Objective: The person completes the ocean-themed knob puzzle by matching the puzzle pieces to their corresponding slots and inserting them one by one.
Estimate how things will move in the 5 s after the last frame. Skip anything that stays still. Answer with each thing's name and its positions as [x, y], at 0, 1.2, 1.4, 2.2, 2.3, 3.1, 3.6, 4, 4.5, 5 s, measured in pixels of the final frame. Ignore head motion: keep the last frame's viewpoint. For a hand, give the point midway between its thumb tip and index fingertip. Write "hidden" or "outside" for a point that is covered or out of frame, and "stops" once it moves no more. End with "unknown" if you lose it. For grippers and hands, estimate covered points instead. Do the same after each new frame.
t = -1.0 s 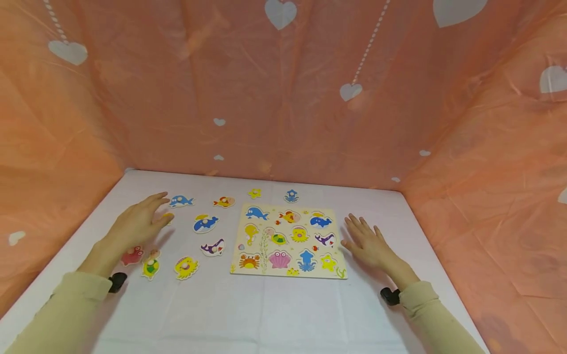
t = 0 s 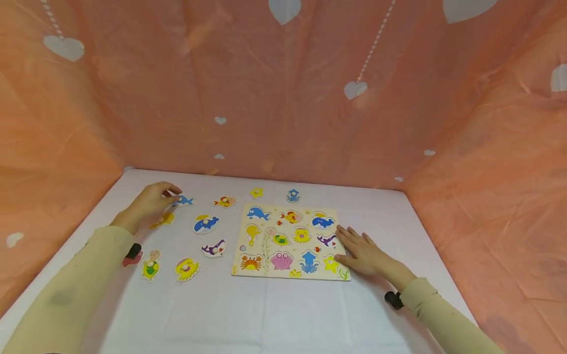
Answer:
light blue dolphin puzzle piece: [183, 201] [183, 202] [184, 202] [191, 201] [194, 200] [228, 205] [251, 208] [258, 211] stops
left hand: [176, 196] [177, 201] [177, 200] [184, 200] [187, 199] [222, 203] [244, 206] [253, 211] stops

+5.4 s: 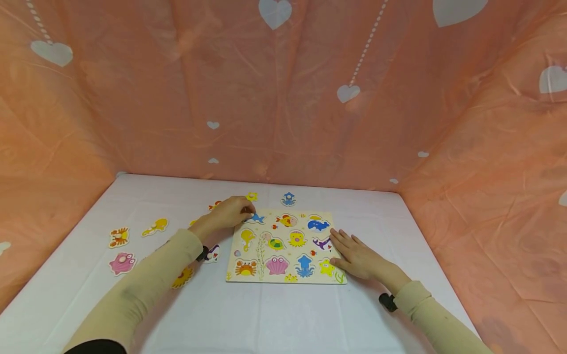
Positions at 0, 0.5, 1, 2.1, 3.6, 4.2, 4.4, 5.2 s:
left hand: [250, 217] [250, 217] [250, 216] [227, 201] [217, 204] stops

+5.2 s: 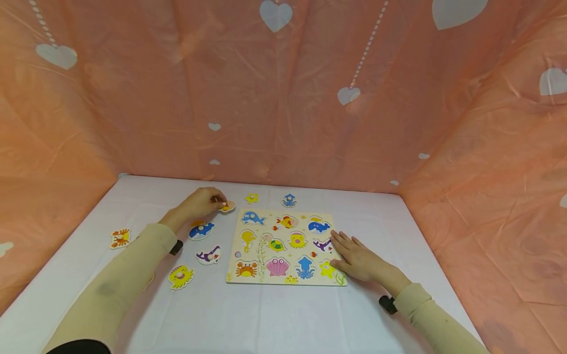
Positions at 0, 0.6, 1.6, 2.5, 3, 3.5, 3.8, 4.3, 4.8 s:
red and yellow fish puzzle piece: [226, 206] [240, 206] [268, 212] [288, 221] stops
left hand: [222, 205] [236, 203] [264, 210] [283, 219] stops

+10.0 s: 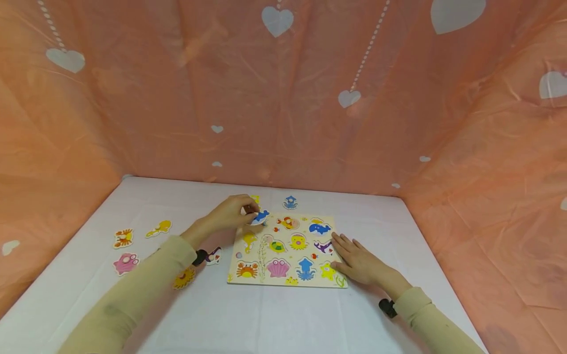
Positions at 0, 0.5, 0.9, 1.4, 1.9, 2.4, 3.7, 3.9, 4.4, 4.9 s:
dark blue whale puzzle piece: [260, 217] [282, 220] [299, 223] [314, 227] [321, 227] stops
left hand: [254, 216] [277, 218] [295, 221] [310, 225] [318, 225] [320, 226] [319, 228] [319, 226] [311, 217] [291, 210]

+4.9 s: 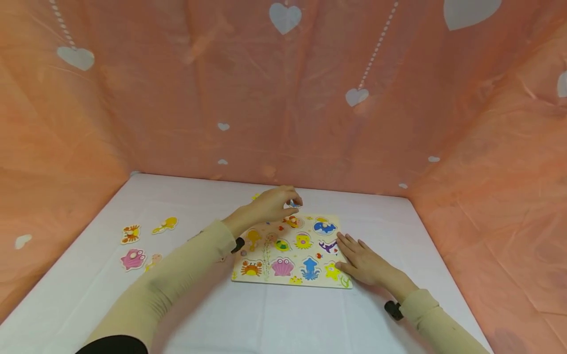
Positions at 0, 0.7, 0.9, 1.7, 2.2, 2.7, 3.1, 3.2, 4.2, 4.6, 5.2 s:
yellow seahorse puzzle piece: [166, 225] [166, 225] [166, 225] [166, 225] [164, 225] [165, 225] [166, 225] [166, 225] [178, 222] [194, 224] [218, 231]
left hand: [296, 210] [246, 212] [231, 212] [167, 221] [159, 225] [160, 226] [161, 226] [161, 226] [175, 222] [189, 224] [213, 231]

